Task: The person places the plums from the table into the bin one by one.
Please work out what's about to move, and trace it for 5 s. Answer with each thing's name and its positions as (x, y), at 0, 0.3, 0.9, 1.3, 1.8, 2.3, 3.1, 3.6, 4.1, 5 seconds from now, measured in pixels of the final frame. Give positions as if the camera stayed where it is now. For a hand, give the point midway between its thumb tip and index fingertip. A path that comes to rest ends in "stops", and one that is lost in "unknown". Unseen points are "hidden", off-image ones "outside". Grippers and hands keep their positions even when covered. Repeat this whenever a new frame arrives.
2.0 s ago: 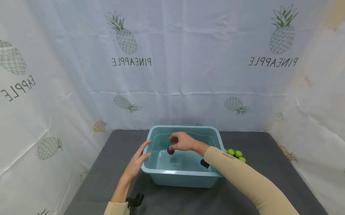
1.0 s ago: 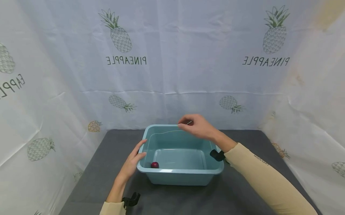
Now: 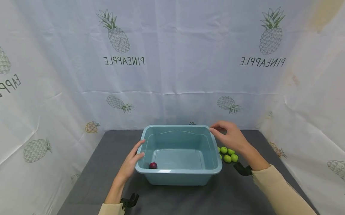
green plum: (234, 158) (234, 158) (234, 158) (234, 158) (234, 158) (235, 159) (236, 156) (235, 151) (232, 147) (224, 139)
right hand: (211, 131) (218, 135) (230, 145) (233, 150) (235, 156) (237, 159) (238, 158) (235, 152) (232, 147) (224, 139)

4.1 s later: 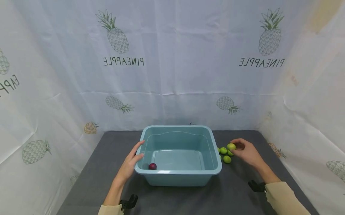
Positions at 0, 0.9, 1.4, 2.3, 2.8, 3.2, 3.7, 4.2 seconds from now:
green plum: (231, 148) (223, 139) (217, 134) (199, 127) (188, 123) (180, 122) (172, 123) (166, 133)
right hand: (232, 148) (224, 140) (217, 135) (198, 128) (186, 125) (178, 123) (170, 125) (164, 135)

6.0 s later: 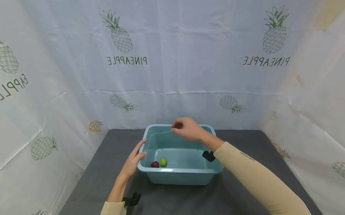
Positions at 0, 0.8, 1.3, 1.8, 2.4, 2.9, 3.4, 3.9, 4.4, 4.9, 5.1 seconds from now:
green plum: (229, 159) (229, 159) (229, 159) (229, 159) (229, 159) (229, 159) (229, 158) (229, 157) (229, 155) (228, 153) (228, 152)
right hand: (171, 132) (198, 128) (216, 133) (227, 143) (233, 153) (233, 159) (232, 160) (232, 160) (232, 156) (231, 153) (230, 152)

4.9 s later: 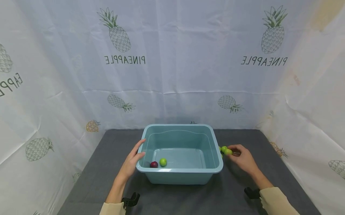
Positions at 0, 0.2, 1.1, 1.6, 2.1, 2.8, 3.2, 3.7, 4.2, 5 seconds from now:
green plum: (228, 152) (228, 151) (226, 144) (224, 141) (219, 134) (206, 127) (194, 122) (181, 119) (172, 124) (169, 138)
right hand: (230, 153) (229, 151) (227, 144) (225, 141) (220, 135) (205, 127) (192, 122) (179, 119) (170, 124) (167, 139)

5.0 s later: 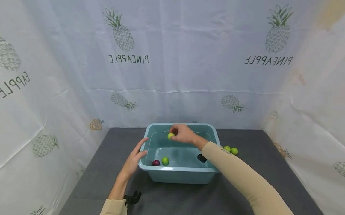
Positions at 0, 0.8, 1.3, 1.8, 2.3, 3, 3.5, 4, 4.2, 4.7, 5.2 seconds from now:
green plum: (171, 137) (187, 163) stops
right hand: (169, 138) (170, 139) (171, 132) (179, 126) (191, 126) (215, 136) (224, 141) (225, 150) (226, 152) (224, 157) (224, 157)

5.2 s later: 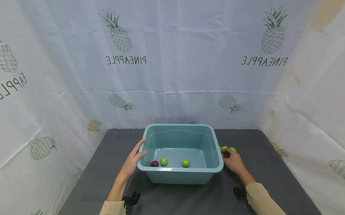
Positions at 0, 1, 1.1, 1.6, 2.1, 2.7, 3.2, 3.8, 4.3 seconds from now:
green plum: (222, 156) (223, 148) (223, 147) (224, 144) (224, 139) (219, 134) (209, 131) (196, 126) (184, 123)
right hand: (222, 157) (225, 149) (225, 148) (226, 144) (224, 139) (220, 135) (209, 132) (195, 127) (183, 124)

